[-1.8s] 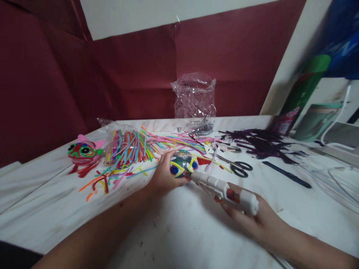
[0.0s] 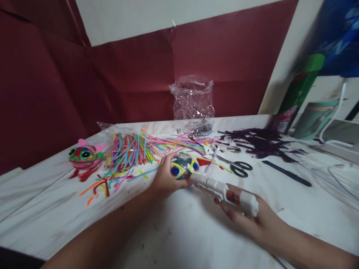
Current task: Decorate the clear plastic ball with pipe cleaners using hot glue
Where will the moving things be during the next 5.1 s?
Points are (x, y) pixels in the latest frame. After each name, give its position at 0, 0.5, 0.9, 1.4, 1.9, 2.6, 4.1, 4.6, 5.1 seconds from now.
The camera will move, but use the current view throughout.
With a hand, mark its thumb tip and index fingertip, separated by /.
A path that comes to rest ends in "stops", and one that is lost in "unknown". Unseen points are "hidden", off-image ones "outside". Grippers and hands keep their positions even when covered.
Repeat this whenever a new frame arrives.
right hand: (222, 205)/(219, 205) (222, 206)/(217, 204) (222, 205)/(219, 203) (221, 206)/(217, 204) (222, 206)/(218, 204) (222, 204)/(219, 202) (223, 205)/(228, 215) (224, 206)/(230, 216) (225, 202)/(230, 212)

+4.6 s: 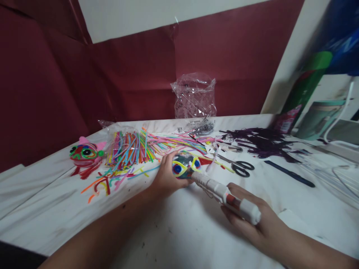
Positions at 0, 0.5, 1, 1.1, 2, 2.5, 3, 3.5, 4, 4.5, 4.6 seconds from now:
white hot glue gun: (224, 194) (225, 191) (224, 191) (224, 190) (227, 189) (226, 189) (229, 184) (228, 189) stops
right hand: (226, 206)/(232, 216) (227, 202)/(232, 212) (226, 201)/(231, 209) (226, 200)/(232, 210) (228, 199)/(234, 208) (227, 199)/(233, 209) (228, 196)/(224, 195) (227, 200)/(224, 203) (226, 200)/(223, 202) (223, 202)/(220, 200) (224, 201)/(220, 201)

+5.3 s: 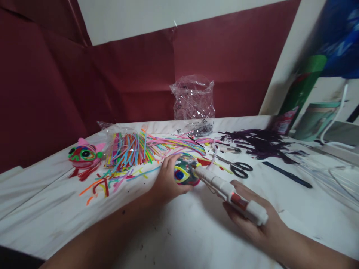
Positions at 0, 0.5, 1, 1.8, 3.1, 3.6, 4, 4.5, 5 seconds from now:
ball decorated with blue and yellow eyes: (187, 170) (187, 170) (184, 168) (182, 167) (181, 166) (180, 165) (179, 165) (181, 167) (178, 166)
white hot glue gun: (229, 192) (226, 193) (223, 193) (222, 191) (227, 187) (223, 187) (225, 184) (227, 177) (229, 171)
left hand: (191, 185)/(181, 155) (191, 185)/(182, 156) (187, 182)/(181, 156) (184, 178)/(181, 156) (183, 175)/(180, 155) (184, 175)/(180, 155) (184, 176)/(177, 154) (185, 181)/(180, 155) (182, 179)/(175, 154)
right hand: (227, 201)/(234, 212) (227, 202)/(231, 213) (226, 203)/(230, 213) (225, 204)/(229, 211) (226, 200)/(220, 203) (225, 203)/(219, 205) (222, 198)/(226, 207) (224, 186)/(215, 198) (232, 180)/(224, 192)

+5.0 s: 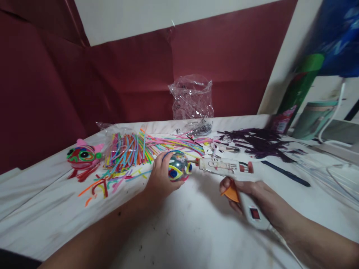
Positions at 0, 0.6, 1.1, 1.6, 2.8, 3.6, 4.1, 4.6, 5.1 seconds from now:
ball decorated with blue and yellow eyes: (177, 166) (172, 160) (177, 164) (179, 165) stops
white hot glue gun: (227, 170) (257, 146) (269, 154) (271, 153) (217, 182) stops
left hand: (181, 179)/(173, 154) (176, 164)/(163, 150) (182, 170)/(169, 153) (184, 173)/(172, 153) (182, 177)/(172, 152) stops
right hand: (230, 180)/(222, 192) (255, 155)/(248, 162) (264, 158)/(269, 169) (264, 157)/(268, 166) (214, 190)/(211, 192) (215, 193)/(211, 190) (214, 193)/(211, 190) (217, 195)/(212, 189) (217, 195)/(213, 191)

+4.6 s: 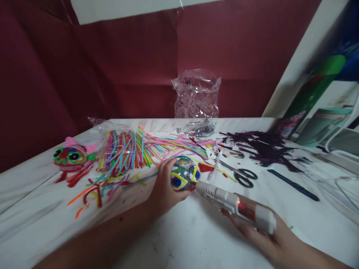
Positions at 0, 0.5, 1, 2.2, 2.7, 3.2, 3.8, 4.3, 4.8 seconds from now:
white hot glue gun: (234, 203) (233, 203) (233, 204) (233, 204) (240, 202) (279, 160) (266, 178) (272, 180) (283, 189)
left hand: (187, 188)/(178, 161) (187, 188)/(177, 160) (186, 187)/(176, 160) (184, 187)/(175, 159) (186, 188)/(172, 159) (184, 186)/(170, 158) (187, 190)/(175, 159) stops
right hand: (232, 219)/(225, 209) (232, 219)/(225, 211) (230, 220)/(224, 213) (233, 219)/(224, 209) (235, 215)/(224, 206) (264, 170)/(259, 167) (278, 188)/(274, 188) (281, 188)/(279, 192) (280, 197)/(277, 198)

